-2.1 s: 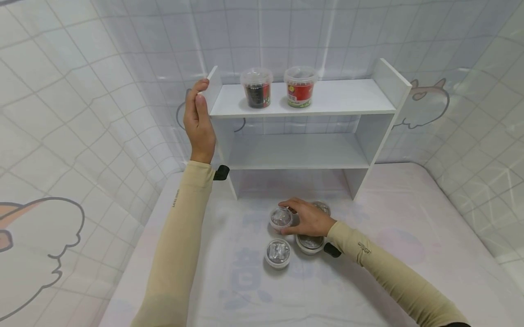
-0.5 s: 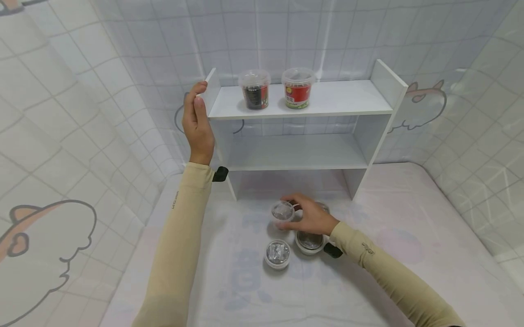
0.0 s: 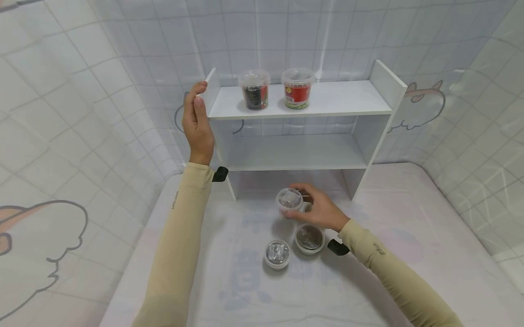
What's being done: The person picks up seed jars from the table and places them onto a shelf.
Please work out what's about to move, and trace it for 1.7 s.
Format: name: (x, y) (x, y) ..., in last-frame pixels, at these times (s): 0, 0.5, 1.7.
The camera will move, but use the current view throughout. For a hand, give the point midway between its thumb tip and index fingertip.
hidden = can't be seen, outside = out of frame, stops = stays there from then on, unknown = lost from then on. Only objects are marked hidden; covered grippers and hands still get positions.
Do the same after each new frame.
clear jar of dark seeds with red and purple label: (289, 202) (295, 190) (323, 155)
right hand: (281, 202) (288, 188) (319, 153)

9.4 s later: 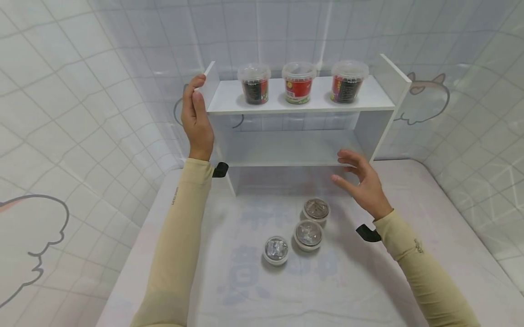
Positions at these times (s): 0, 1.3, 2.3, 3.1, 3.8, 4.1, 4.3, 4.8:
small foil-lidded jar of beige seeds: (315, 211) (315, 211) (316, 210) (316, 209) (324, 201) (327, 194) (326, 193) (322, 187)
right hand: (331, 166) (314, 206) (313, 209) (313, 209) (322, 199) (326, 193) (324, 192) (321, 187)

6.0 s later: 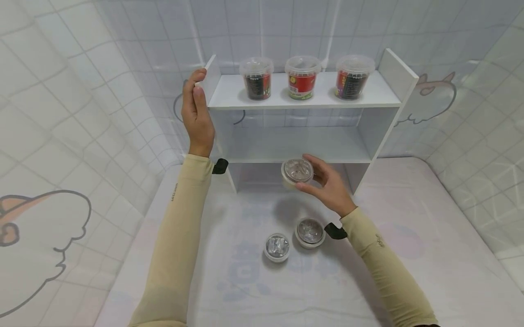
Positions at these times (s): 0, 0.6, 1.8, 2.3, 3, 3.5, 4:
small foil-lidded jar of beige seeds: (297, 173) (281, 162) (265, 143) (260, 141) stops
right hand: (295, 171) (280, 161) (262, 140) (255, 137) stops

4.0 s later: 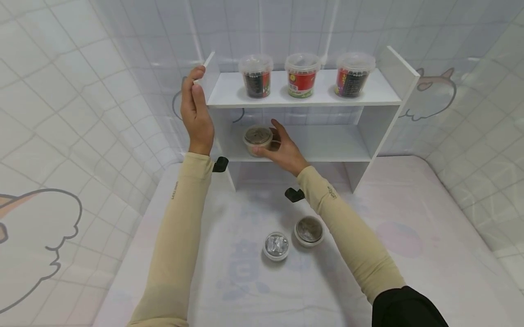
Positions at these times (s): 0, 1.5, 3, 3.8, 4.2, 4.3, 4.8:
right hand: (256, 133) (271, 160) (292, 197) (302, 216) (301, 223) (300, 225) (302, 230)

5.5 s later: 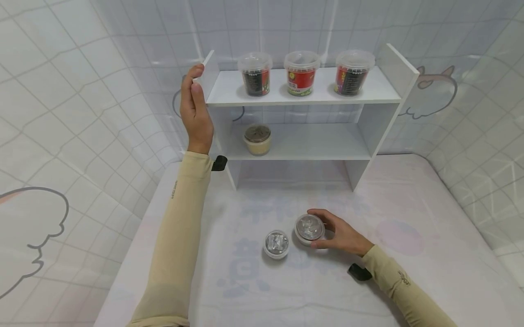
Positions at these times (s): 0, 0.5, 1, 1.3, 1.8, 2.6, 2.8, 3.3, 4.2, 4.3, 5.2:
small foil-lidded jar of white seeds: (309, 229) (310, 228) (306, 218) (304, 213) (306, 202) (305, 190) (304, 185) (304, 176) (304, 160) (303, 159) (299, 145)
right hand: (304, 230) (304, 229) (301, 219) (299, 212) (301, 202) (302, 190) (301, 185) (301, 176) (300, 159) (300, 158) (295, 143)

